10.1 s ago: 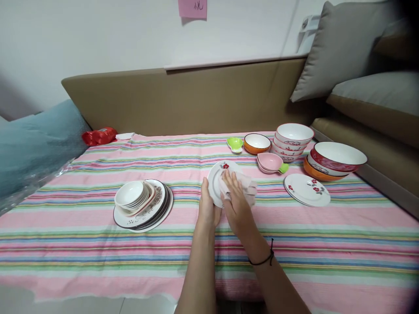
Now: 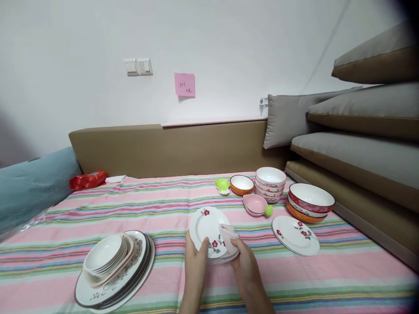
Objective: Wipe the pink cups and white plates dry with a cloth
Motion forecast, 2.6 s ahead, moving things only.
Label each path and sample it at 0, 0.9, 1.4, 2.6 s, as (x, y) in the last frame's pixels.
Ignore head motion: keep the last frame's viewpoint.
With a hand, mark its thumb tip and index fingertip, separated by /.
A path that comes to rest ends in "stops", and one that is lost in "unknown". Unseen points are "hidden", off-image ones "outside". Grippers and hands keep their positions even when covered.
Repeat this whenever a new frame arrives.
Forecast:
small white plate with red flowers: (210, 232) (210, 241) (212, 239) (215, 251)
left hand: (206, 237)/(197, 225) (207, 238)/(200, 228) (209, 238)/(202, 225) (205, 239)/(206, 234)

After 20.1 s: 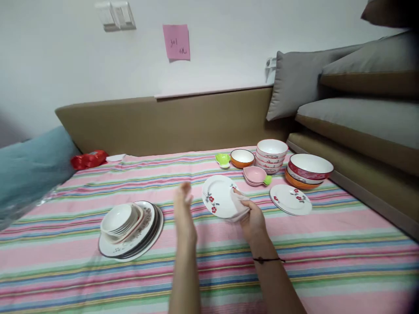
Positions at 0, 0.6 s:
small white plate with red flowers: (222, 196) (212, 200)
right hand: (241, 201)/(235, 190) (234, 194)/(233, 190)

